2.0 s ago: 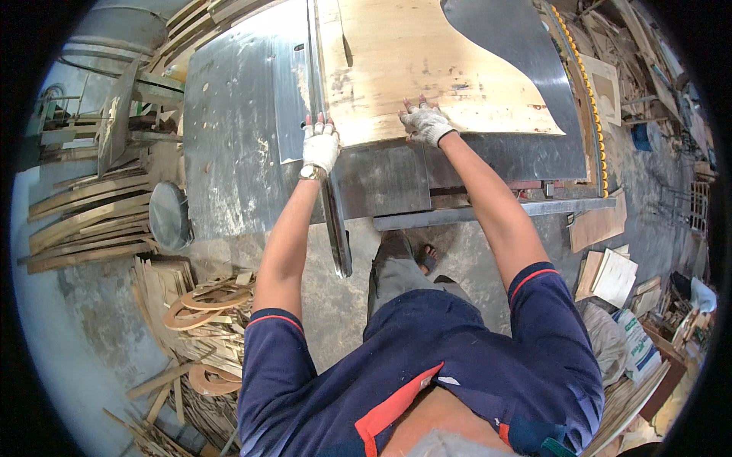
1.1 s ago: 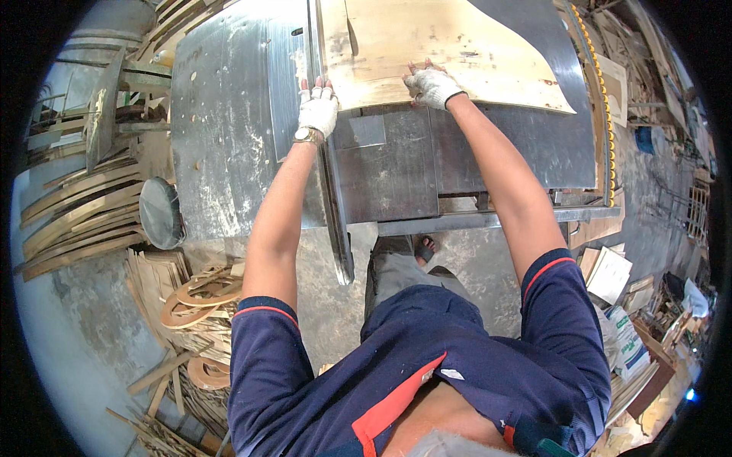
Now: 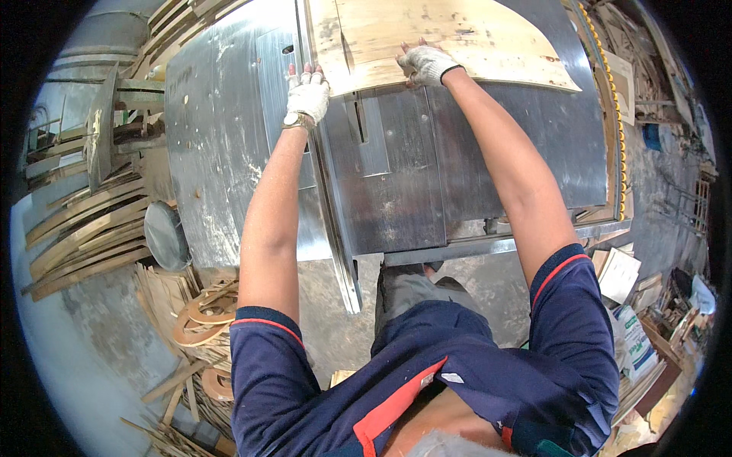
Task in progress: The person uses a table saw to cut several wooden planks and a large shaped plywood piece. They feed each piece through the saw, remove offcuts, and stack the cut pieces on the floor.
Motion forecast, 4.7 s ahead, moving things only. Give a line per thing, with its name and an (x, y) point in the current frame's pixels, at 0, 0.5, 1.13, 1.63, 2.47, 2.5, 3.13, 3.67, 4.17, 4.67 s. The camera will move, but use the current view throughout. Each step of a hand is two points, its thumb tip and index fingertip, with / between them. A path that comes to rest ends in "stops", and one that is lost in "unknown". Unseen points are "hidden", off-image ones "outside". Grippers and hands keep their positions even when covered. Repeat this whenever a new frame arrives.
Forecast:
large plywood sheet with curved cutout: (423, 29) (418, 16) (413, 3) (407, 0) outside outside (412, 3) (414, 3) (494, 96) (495, 239)
long narrow plywood strip: (328, 40) (325, 29) outside outside (252, 178) stops
left hand: (325, 91)/(321, 83) (320, 78)/(318, 68) (310, 24)/(310, 11) outside (269, 323)/(274, 312) (274, 320)/(279, 309) (338, 261)/(329, 258) (425, 184)/(414, 177) (389, 186)/(371, 186) (420, 324)/(412, 322)
right hand: (413, 87)/(396, 57) (410, 74)/(392, 46) (411, 79)/(396, 53) (412, 83)/(397, 55) (453, 74)/(457, 57) (459, 74)/(463, 55) (535, 77)/(548, 57) (541, 82)/(552, 60) (572, 219)/(585, 203) (547, 328)/(563, 305)

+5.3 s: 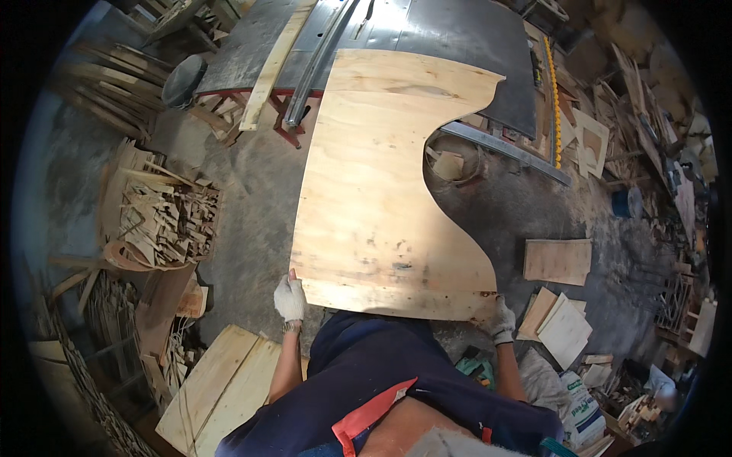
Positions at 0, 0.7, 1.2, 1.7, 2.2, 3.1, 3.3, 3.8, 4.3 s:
large plywood sheet with curved cutout: (372, 183) (351, 160) (360, 140) (368, 121) (370, 102) (380, 76) (383, 71) (389, 58) (389, 49)
left hand: (293, 270)/(295, 281) (268, 235)/(269, 243) (277, 216)/(276, 226) (283, 199)/(283, 209) (308, 214)/(301, 182) (316, 170)/(317, 153) (319, 161)/(321, 146) (325, 139)/(329, 127) (330, 128)/(334, 115)
right hand: (489, 300)/(486, 296) (425, 301)/(450, 280) (438, 289)/(467, 267) (442, 272)/(471, 251) (440, 248)/(468, 228) (451, 211)/(478, 185) (439, 192)/(471, 165) (380, 152)/(382, 130) (373, 139)/(381, 115)

